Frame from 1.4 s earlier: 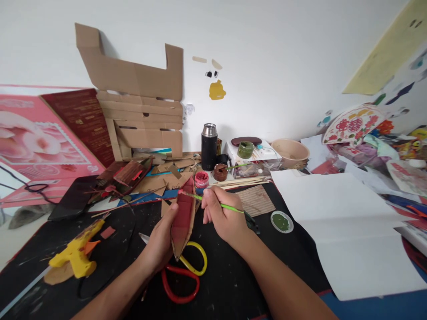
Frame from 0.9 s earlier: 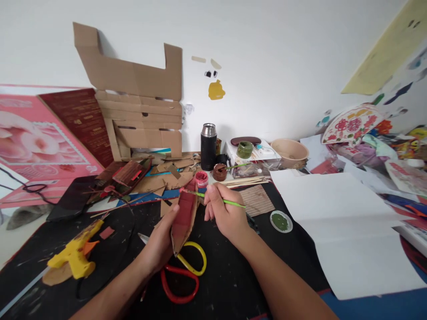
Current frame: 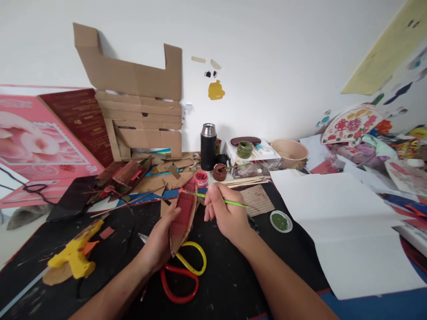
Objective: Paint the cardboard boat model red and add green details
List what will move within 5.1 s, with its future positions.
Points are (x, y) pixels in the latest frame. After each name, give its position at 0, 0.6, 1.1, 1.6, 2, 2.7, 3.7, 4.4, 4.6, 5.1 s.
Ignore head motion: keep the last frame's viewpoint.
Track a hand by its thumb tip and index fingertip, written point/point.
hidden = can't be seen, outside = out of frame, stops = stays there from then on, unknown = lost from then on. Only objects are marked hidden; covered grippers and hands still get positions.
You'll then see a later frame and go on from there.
green-handled paintbrush: (213, 198) (212, 199) (228, 189) stops
right hand: (211, 186)/(205, 205) (209, 186)/(205, 206) (227, 172)/(220, 191) (227, 172)/(220, 194) (226, 174)/(219, 196) (226, 174)/(218, 192) (226, 175)/(218, 194) (226, 174)/(218, 191) (225, 175)/(217, 193) (222, 176)/(215, 193)

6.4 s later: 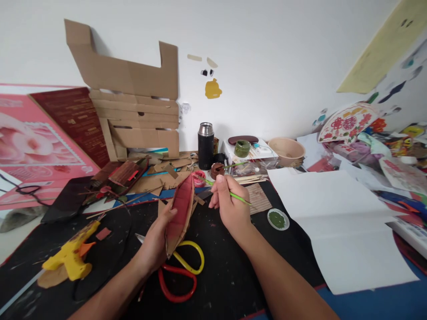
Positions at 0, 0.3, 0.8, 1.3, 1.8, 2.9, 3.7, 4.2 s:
green-handled paintbrush: (223, 190) (223, 192) (222, 193) (222, 194) (219, 195) (218, 197) stops
left hand: (182, 208)/(183, 196) (179, 208)/(183, 197) (175, 209)/(180, 202) (173, 208)/(179, 204) stops
right hand: (220, 175)/(213, 193) (219, 176)/(214, 196) (219, 176)/(214, 198) (218, 177)/(213, 198) (216, 178)/(211, 199) (213, 180)/(209, 202) (212, 181)/(208, 202) (210, 182)/(207, 203)

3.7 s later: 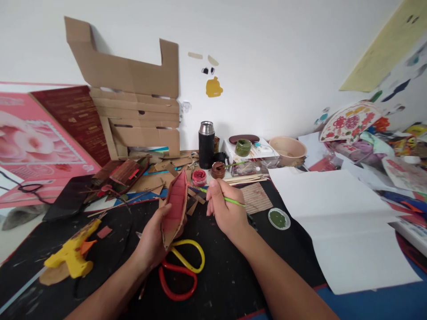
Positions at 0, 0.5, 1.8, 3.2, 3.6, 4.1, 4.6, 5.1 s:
green-handled paintbrush: (217, 196) (215, 196) (222, 195) (204, 204) stops
left hand: (172, 206)/(178, 203) (172, 206)/(178, 203) (166, 198)/(169, 187) (175, 201)/(173, 184) (174, 201)/(172, 183) (173, 200)/(172, 185) (178, 203)/(171, 185) (175, 201)/(167, 183)
right hand: (212, 180)/(208, 201) (210, 181)/(208, 202) (215, 180)/(210, 200) (196, 191)/(196, 208) stops

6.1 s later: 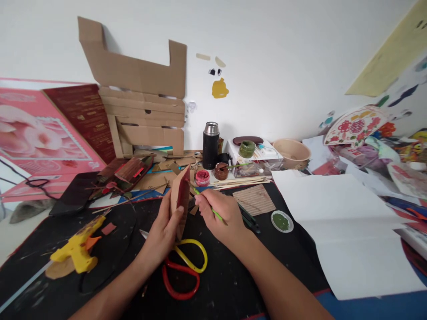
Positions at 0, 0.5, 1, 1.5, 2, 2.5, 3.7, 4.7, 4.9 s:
green-handled paintbrush: (207, 204) (208, 203) (213, 200) (214, 200) (214, 200) (216, 198) (213, 202) (213, 200) (215, 199)
right hand: (198, 196)/(199, 210) (200, 194)/(201, 209) (203, 192)/(202, 206) (205, 190)/(204, 204) (205, 189)/(204, 205) (208, 187)/(205, 203) (205, 190)/(205, 207) (205, 190)/(204, 206) (208, 188)/(205, 203)

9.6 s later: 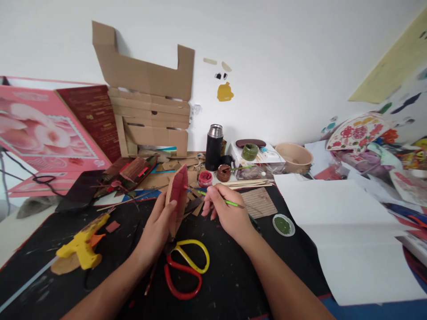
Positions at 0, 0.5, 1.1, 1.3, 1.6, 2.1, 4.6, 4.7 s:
red-painted cardboard boat model: (177, 199) (177, 200) (175, 198) (175, 198) (182, 201) (181, 202) (188, 212) (188, 212)
green-handled paintbrush: (217, 198) (217, 198) (218, 202) (219, 202) (217, 200) (211, 207) (217, 204) (217, 204)
left hand: (174, 197)/(177, 184) (174, 197)/(177, 186) (174, 196)/(176, 186) (174, 195)/(176, 186) (181, 200)/(181, 185) (179, 199)/(181, 188) (187, 204)/(191, 192) (187, 204)/(191, 192)
right hand: (205, 186)/(205, 202) (209, 184)/(207, 201) (210, 185)/(209, 206) (210, 185)/(209, 205) (209, 187)/(206, 203) (202, 194)/(203, 212) (207, 191)/(209, 207) (207, 191)/(209, 207)

